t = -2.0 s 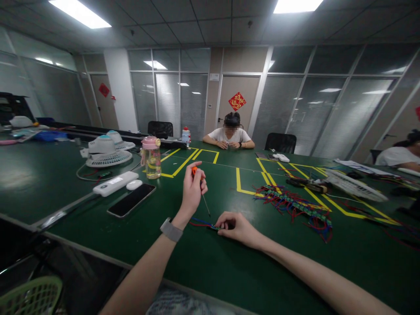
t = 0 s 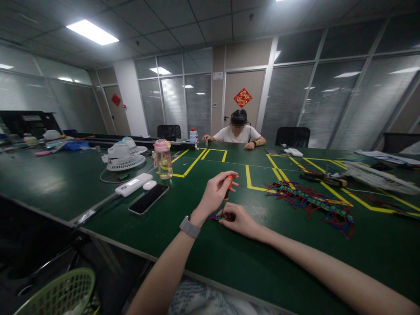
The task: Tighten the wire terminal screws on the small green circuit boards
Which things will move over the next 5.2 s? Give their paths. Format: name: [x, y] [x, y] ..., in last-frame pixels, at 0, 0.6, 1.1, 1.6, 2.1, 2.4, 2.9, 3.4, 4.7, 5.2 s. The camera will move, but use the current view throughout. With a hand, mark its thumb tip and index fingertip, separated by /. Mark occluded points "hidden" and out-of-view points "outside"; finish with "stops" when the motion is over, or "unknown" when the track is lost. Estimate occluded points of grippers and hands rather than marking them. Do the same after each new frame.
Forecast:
left hand: [232, 179]/[239, 175] [231, 180]/[231, 176] [229, 179]/[231, 176] [226, 176]/[234, 172] [225, 176]/[232, 169] [227, 178]/[232, 174] [223, 174]/[231, 169] [224, 175]/[231, 169] [226, 176]/[232, 170] [228, 178]/[232, 172]

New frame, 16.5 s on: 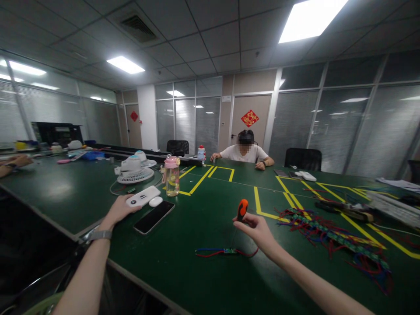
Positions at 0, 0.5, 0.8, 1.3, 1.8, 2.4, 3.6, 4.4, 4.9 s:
orange and black screwdriver: [240, 217] [240, 218] [240, 218] [240, 218] [240, 217] [240, 218] [239, 218] [233, 220] [232, 219]
left hand: [141, 206]/[136, 197] [141, 208]/[138, 194] [140, 207]/[138, 193] [138, 207]/[138, 193] [140, 207]/[138, 193] [140, 206]/[138, 193] [141, 203]/[133, 199] [233, 209]/[246, 205] [238, 210]/[244, 205]
right hand: [234, 222]/[234, 224] [234, 223]/[234, 224] [234, 223]/[234, 224] [234, 223]/[234, 225] [234, 223]/[233, 224] [234, 223]/[233, 223] [234, 223]/[233, 223] [229, 227]/[228, 228] [228, 230]/[228, 232]

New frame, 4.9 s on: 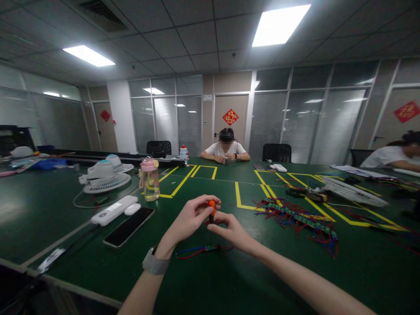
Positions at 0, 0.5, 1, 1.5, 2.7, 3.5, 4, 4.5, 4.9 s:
left hand: [215, 209]/[221, 202] [222, 208]/[224, 204] [220, 207]/[222, 206] [220, 206]/[220, 195] [233, 209]/[233, 205] [215, 198]/[223, 195] [216, 200]/[223, 195] [216, 201]/[217, 192] [213, 200]/[217, 193]
right hand: [208, 229]/[208, 231] [215, 252]/[214, 248] [214, 251]/[215, 249] [214, 251]/[216, 251] [213, 249]/[215, 249] [214, 251]/[215, 251] [215, 251]/[212, 251] stops

